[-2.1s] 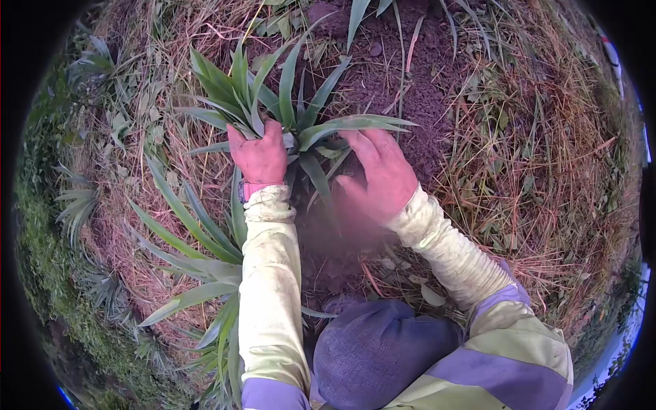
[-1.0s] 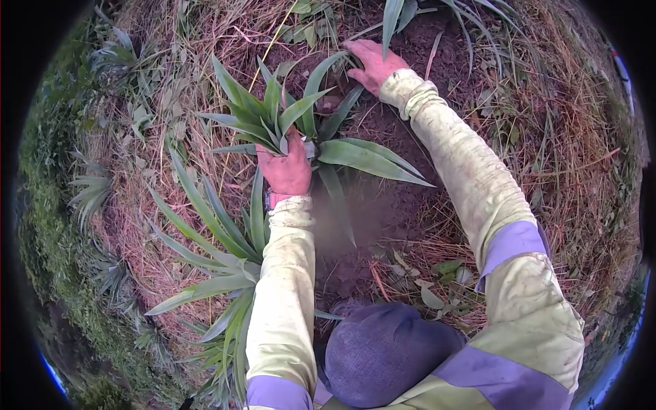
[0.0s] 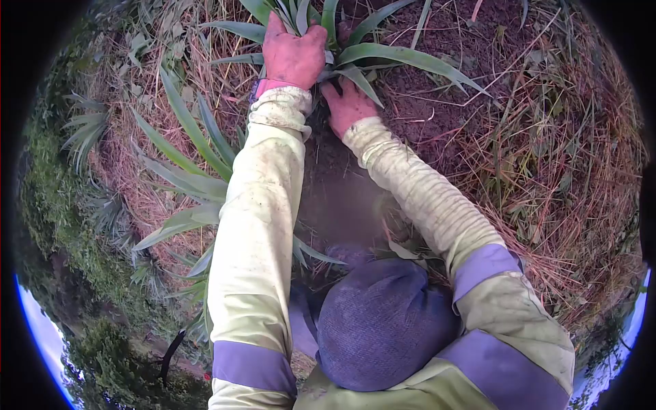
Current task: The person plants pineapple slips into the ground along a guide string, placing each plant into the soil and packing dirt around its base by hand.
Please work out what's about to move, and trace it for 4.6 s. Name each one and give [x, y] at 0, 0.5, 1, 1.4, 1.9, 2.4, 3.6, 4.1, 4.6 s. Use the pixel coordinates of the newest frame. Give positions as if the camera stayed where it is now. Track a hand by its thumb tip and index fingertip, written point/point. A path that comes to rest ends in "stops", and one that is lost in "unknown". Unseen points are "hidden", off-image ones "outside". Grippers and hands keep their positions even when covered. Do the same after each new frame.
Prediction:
green pineapple slip: [310, 43] [311, 41] [352, 44] [330, 50] [309, 53] stops
left hand: [317, 38]/[302, 28] [320, 26]/[305, 11] [364, 44]/[346, 21] [372, 56]/[326, 21] [324, 133]/[289, 113] [324, 105]/[309, 77] [318, 71]/[303, 57] [321, 84]/[305, 69] [342, 192]/[320, 164]
right hand: [328, 112]/[325, 77] [376, 147]/[402, 101] [301, 146]/[290, 125] [344, 150]/[340, 116] [342, 91]/[356, 42] [356, 88]/[355, 54] [347, 108]/[343, 77] [335, 99]/[331, 69] [352, 112]/[348, 74]

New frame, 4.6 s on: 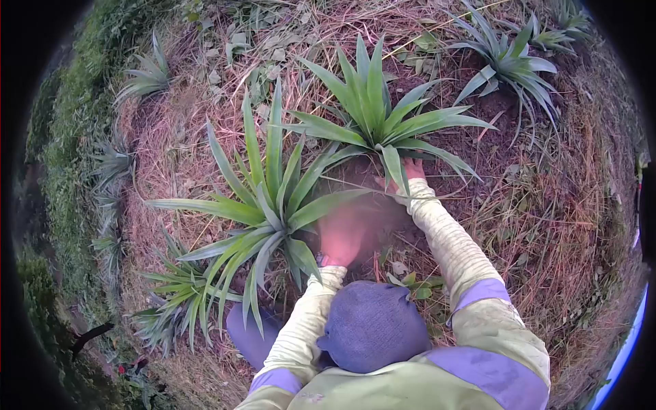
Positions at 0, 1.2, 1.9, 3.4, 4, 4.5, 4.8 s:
left hand: [365, 230]/[357, 206] outside/[329, 409] outside outside outside outside outside
right hand: [383, 181]/[389, 155] [351, 327]/[363, 313] outside unknown

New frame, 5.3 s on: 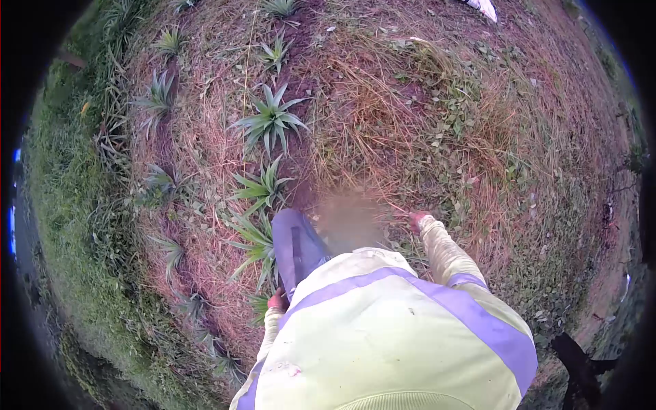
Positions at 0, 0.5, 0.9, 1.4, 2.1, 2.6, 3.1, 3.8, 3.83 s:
left hand: [285, 291]/[282, 294] [285, 233]/[288, 237] [288, 140]/[292, 145] [293, 145]/[294, 154] [300, 93]/[303, 101] [333, 142]/[336, 149] [265, 74]/[269, 80] [320, 89]/[331, 103] [323, 91]/[333, 104]
right hand: [408, 213]/[409, 218] [410, 250]/[409, 255] [427, 126]/[425, 131] [444, 176]/[442, 181] [431, 16]/[430, 17] [379, 42]/[383, 44] [335, 12]/[341, 15] [309, 10]/[321, 12] [307, 11]/[320, 13]

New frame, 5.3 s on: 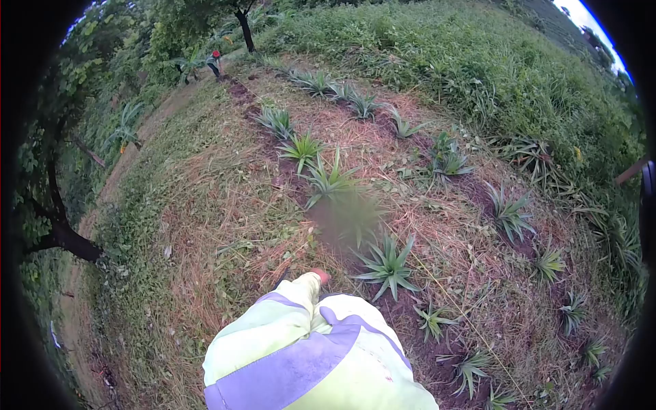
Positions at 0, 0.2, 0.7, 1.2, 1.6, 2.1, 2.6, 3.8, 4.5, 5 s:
blue-green pineapple slip: [391, 271] [391, 271] [391, 271] [391, 271] [391, 271] [391, 271] [391, 271] [391, 271] [401, 262] [405, 273]
left hand: [331, 277]/[324, 277] [333, 276]/[326, 277] [334, 268]/[331, 269] [339, 267]/[335, 269] [336, 269]/[334, 274] [339, 278]/[335, 282] [382, 290]/[377, 290] [370, 296]/[367, 291] [407, 269]/[407, 267] [375, 259]/[374, 258]
right hand: [404, 346]/[398, 353] [401, 347]/[395, 354] [393, 354]/[385, 360] [390, 356]/[386, 364] [401, 369]/[389, 371] [378, 388]/[370, 390] [416, 336]/[417, 338] [401, 282]/[408, 269] [395, 267]/[404, 260] [412, 277]/[415, 274]

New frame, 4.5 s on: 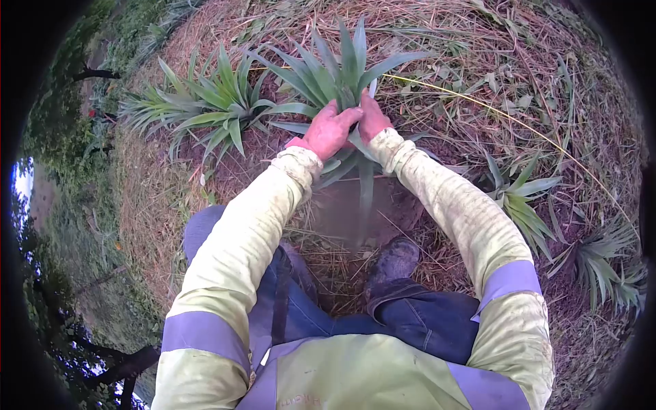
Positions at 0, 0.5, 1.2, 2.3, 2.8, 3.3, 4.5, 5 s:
blue-green pineapple slip: [343, 108] [382, 122] [385, 128] [378, 125] [375, 124] [377, 125] [356, 130] [353, 129]
left hand: [362, 114]/[363, 107] [283, 148]/[283, 146] [305, 131]/[287, 133] [346, 161]/[331, 141] [342, 166]/[324, 138] [369, 171]/[340, 124] [354, 131]/[359, 125] [356, 132]/[362, 126]
right hand: [343, 129]/[352, 97] [403, 124]/[406, 112] [406, 132]/[409, 118] [392, 125]/[390, 109] [389, 127]/[387, 114] [391, 134]/[388, 119] [401, 180]/[414, 165] [387, 173]/[395, 152]

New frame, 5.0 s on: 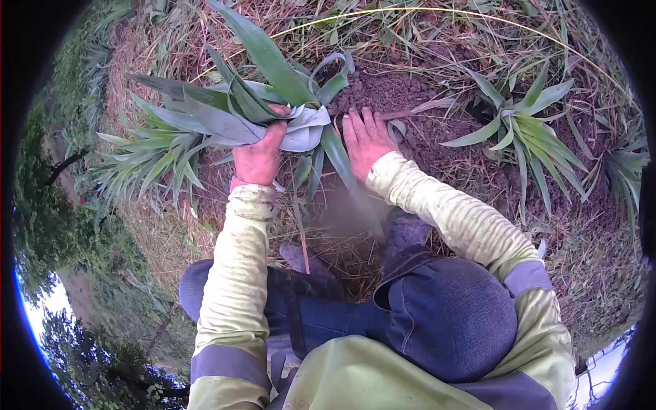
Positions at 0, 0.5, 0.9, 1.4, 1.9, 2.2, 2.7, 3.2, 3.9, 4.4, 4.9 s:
blue-green pineapple slip: [283, 117] [289, 117] [288, 122] [297, 130] [300, 123] [302, 119] [289, 115] [305, 124] [305, 115] [324, 90] [329, 94]
left hand: [283, 125]/[285, 115] [285, 121]/[290, 116] [286, 126]/[289, 118] [297, 140]/[299, 131] [314, 136]/[304, 126] [313, 128]/[313, 120] [306, 111]/[303, 105] [347, 116]/[329, 100] [346, 107]/[339, 96] [379, 103]/[362, 89] [390, 112]/[375, 94]
right hand: [353, 142]/[353, 113] [364, 156]/[356, 132] [364, 180]/[349, 159] [353, 103]/[346, 73] [340, 129]/[330, 95] [337, 122]/[326, 92] [381, 203]/[371, 168] [374, 188]/[367, 171] [248, 237]/[237, 223] [274, 139]/[261, 131] [286, 144]/[292, 139]

